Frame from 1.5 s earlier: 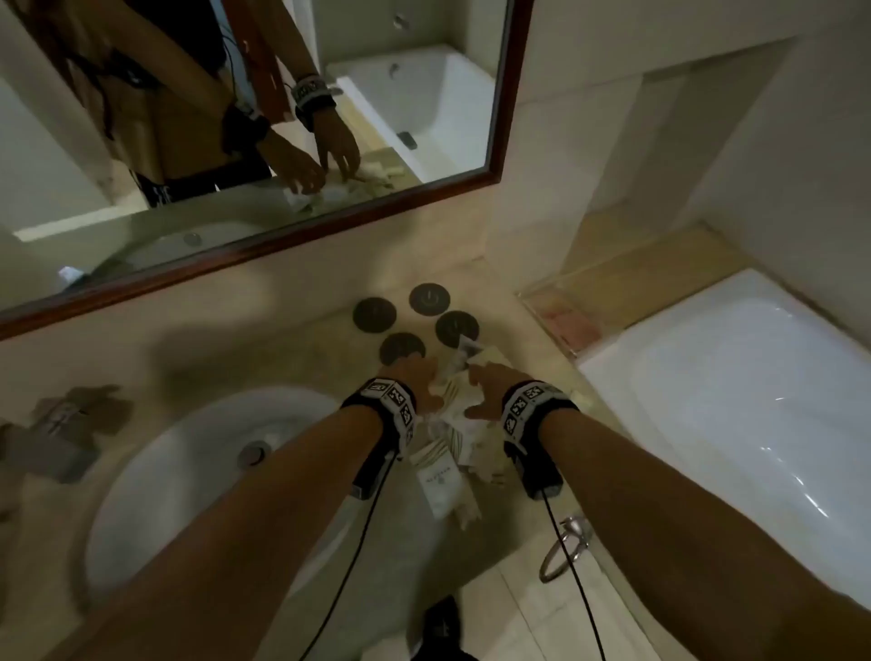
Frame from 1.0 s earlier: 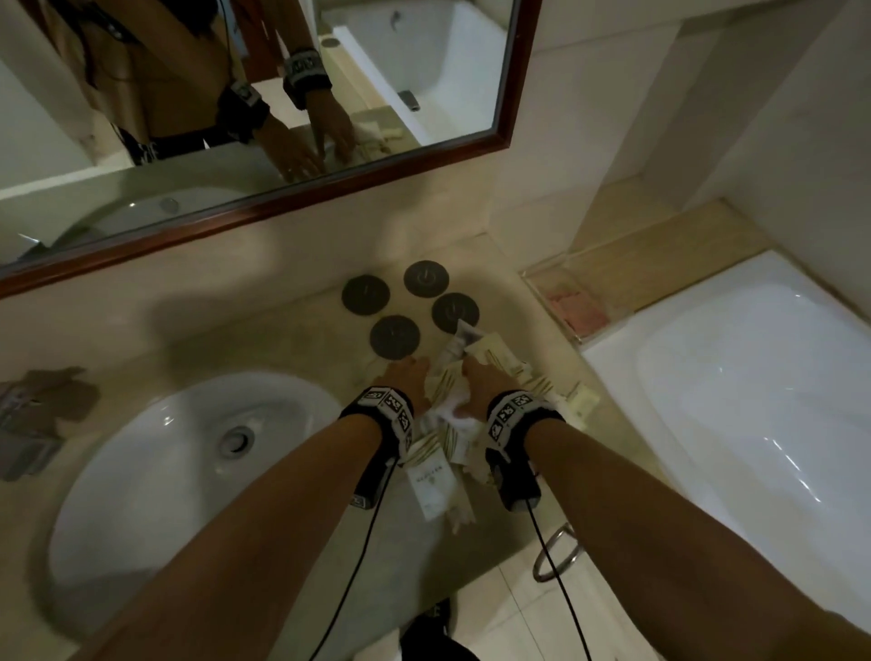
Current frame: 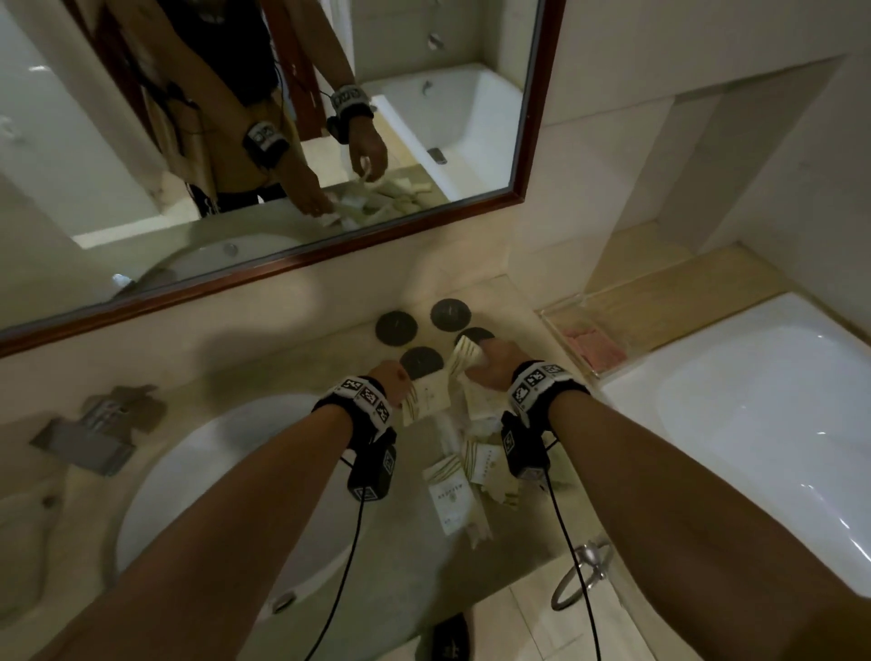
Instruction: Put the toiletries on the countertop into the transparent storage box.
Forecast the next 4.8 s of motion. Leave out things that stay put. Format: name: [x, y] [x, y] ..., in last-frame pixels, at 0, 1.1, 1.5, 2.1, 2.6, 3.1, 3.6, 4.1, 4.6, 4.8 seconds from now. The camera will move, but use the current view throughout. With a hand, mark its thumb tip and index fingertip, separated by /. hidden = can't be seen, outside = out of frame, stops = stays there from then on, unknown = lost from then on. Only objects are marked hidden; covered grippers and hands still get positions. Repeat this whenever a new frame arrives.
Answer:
cream striped toiletry packet: [427, 397] outside outside outside outside outside outside outside outside hidden
cream striped toiletry packet: [468, 358] [55, 473] outside outside outside outside outside outside outside outside
left hand: [407, 380]/[404, 389] outside outside outside outside outside outside outside outside outside
right hand: [467, 369]/[479, 359] [52, 475]/[74, 428] outside outside outside outside outside outside outside outside

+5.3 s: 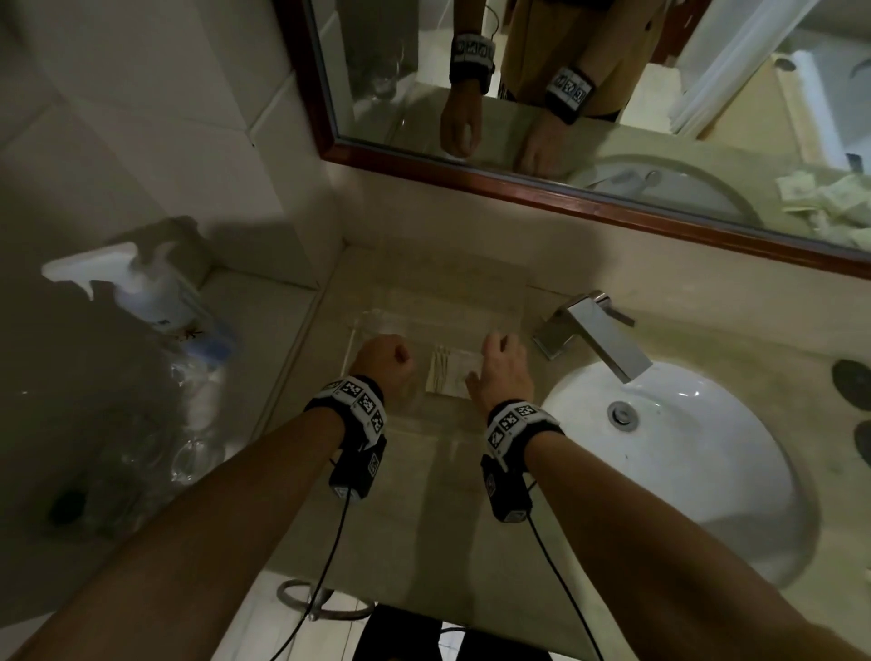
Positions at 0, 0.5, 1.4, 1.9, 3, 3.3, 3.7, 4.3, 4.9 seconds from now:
left hand: [407, 363]/[409, 364] [416, 356]/[413, 359] [455, 341]/[450, 344] [618, 337]/[601, 328] outside outside outside outside outside
right hand: [471, 375]/[485, 349] [459, 381]/[449, 356] [479, 349]/[489, 350] [637, 342]/[645, 354] outside outside outside outside outside

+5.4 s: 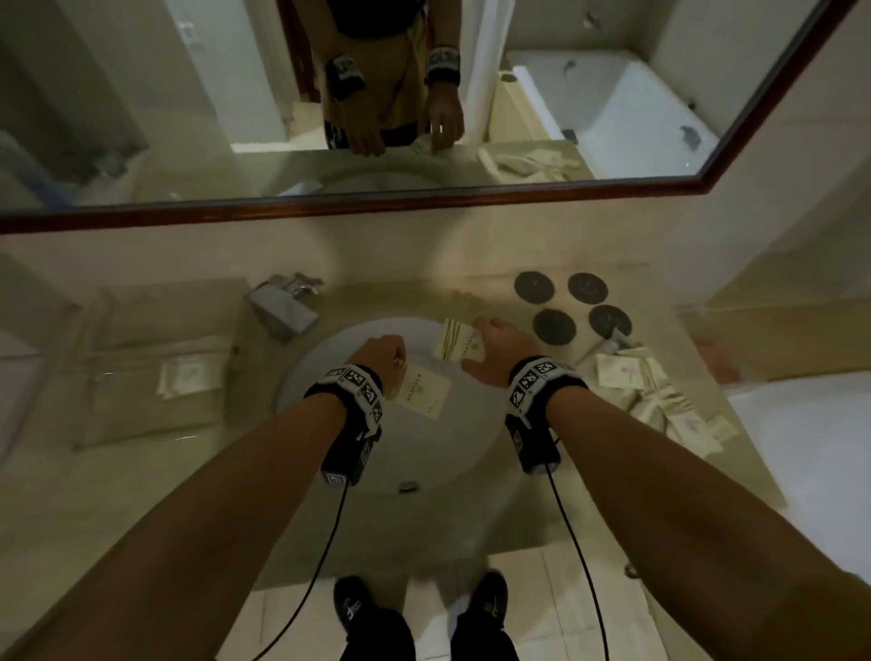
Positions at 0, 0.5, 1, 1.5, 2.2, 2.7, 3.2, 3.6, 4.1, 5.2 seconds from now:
cream striped toiletry packet: [422, 390] [280, 367] [171, 380] [161, 383] [184, 377] [184, 378] [181, 375] hidden hidden hidden
cream striped toiletry packet: [461, 342] [335, 328] [233, 329] [200, 332] [214, 342] [208, 347] [215, 353] [182, 379] [187, 377] [201, 367]
left hand: [394, 359]/[399, 361] [252, 340]/[253, 348] [129, 366]/[138, 369] [132, 382]/[133, 391] [162, 369]/[160, 379] [174, 401]/[164, 377] [163, 387]/[157, 390] [130, 395]/[133, 394] [131, 403]/[121, 401] [139, 364]/[118, 361]
right hand: [463, 362]/[474, 330] [333, 348]/[348, 317] [230, 350]/[235, 300] [189, 350]/[203, 311] [193, 357]/[212, 323] [190, 362]/[207, 333] [195, 367]/[212, 337] [168, 394]/[178, 361] [175, 390]/[183, 368] [171, 351]/[191, 343]

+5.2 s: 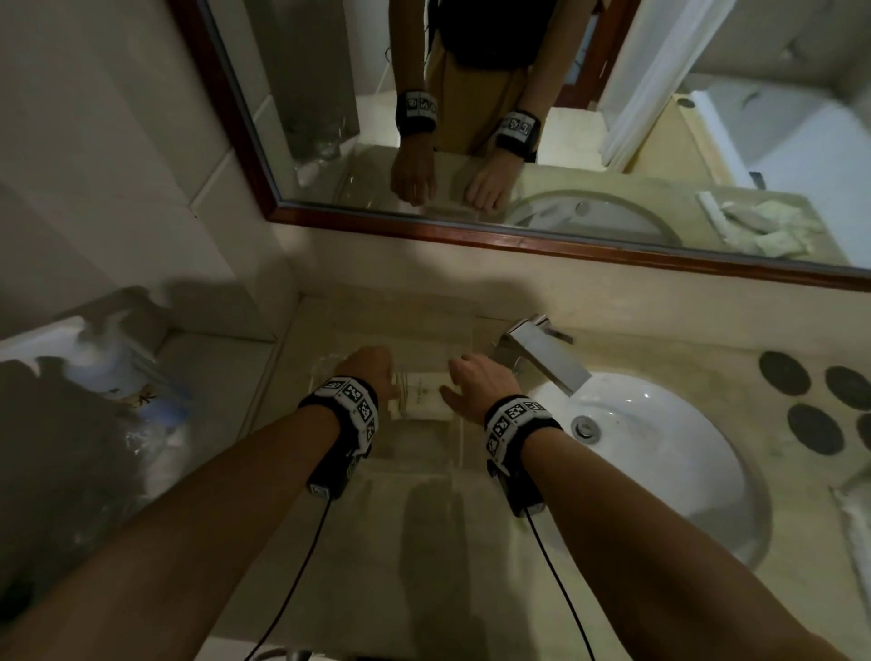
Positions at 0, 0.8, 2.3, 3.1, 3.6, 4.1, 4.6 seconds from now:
cream striped toiletry packet: hidden outside outside outside outside [756, 433] [630, 420]
cream striped toiletry packet: hidden outside outside outside outside outside [713, 434]
left hand: [402, 389]/[387, 383] [692, 424]/[672, 410] outside outside [870, 480]/[856, 421] [681, 440]/[661, 384] [571, 430]/[553, 367]
right hand: [440, 384]/[454, 376] [744, 440]/[754, 429] outside outside outside [781, 445]/[814, 404] [643, 425]/[645, 369]

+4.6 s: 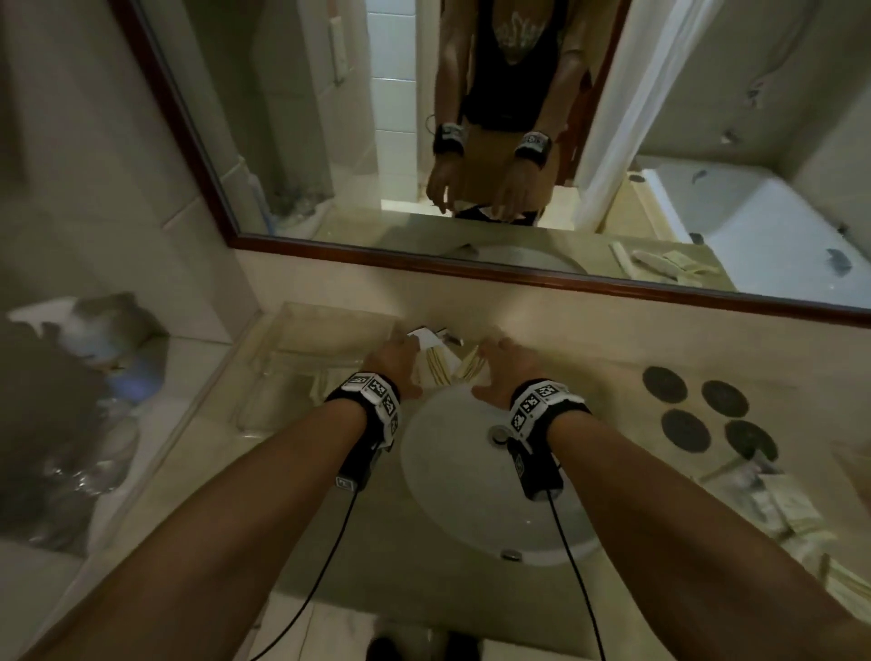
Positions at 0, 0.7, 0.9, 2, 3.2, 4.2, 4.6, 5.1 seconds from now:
cream striped toiletry packet: [434, 365] [313, 375] [284, 378] [274, 369] hidden hidden hidden hidden
cream striped toiletry packet: [472, 365] [377, 351] [355, 351] [321, 360] [277, 386] [288, 387] [291, 385] [296, 385]
left hand: [421, 392]/[416, 347] [308, 395]/[307, 359] [278, 401]/[285, 364] [268, 416]/[274, 405] [244, 380]/[246, 369] [245, 378]/[247, 373] [246, 382]/[248, 376] [252, 373]/[253, 368]
right hand: [474, 388]/[484, 349] [374, 370]/[385, 336] [353, 372]/[362, 341] [315, 376]/[324, 347] [270, 396]/[275, 376] [279, 391]/[281, 399] [283, 386]/[285, 392] [287, 374]/[299, 378]

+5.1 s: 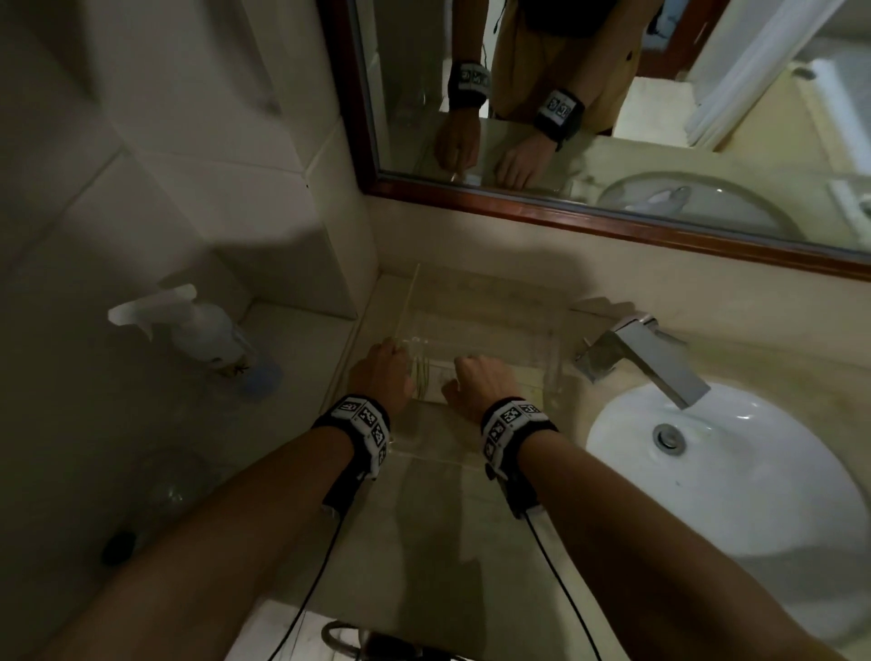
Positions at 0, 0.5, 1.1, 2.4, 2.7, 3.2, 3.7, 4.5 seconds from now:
cream striped toiletry packet: hidden hidden outside outside outside outside outside [852, 526]
left hand: [405, 374]/[401, 364] [558, 367]/[547, 356] outside outside outside outside outside outside/[867, 507]
right hand: [450, 378]/[465, 384] [605, 381]/[625, 390] outside outside outside outside outside outside

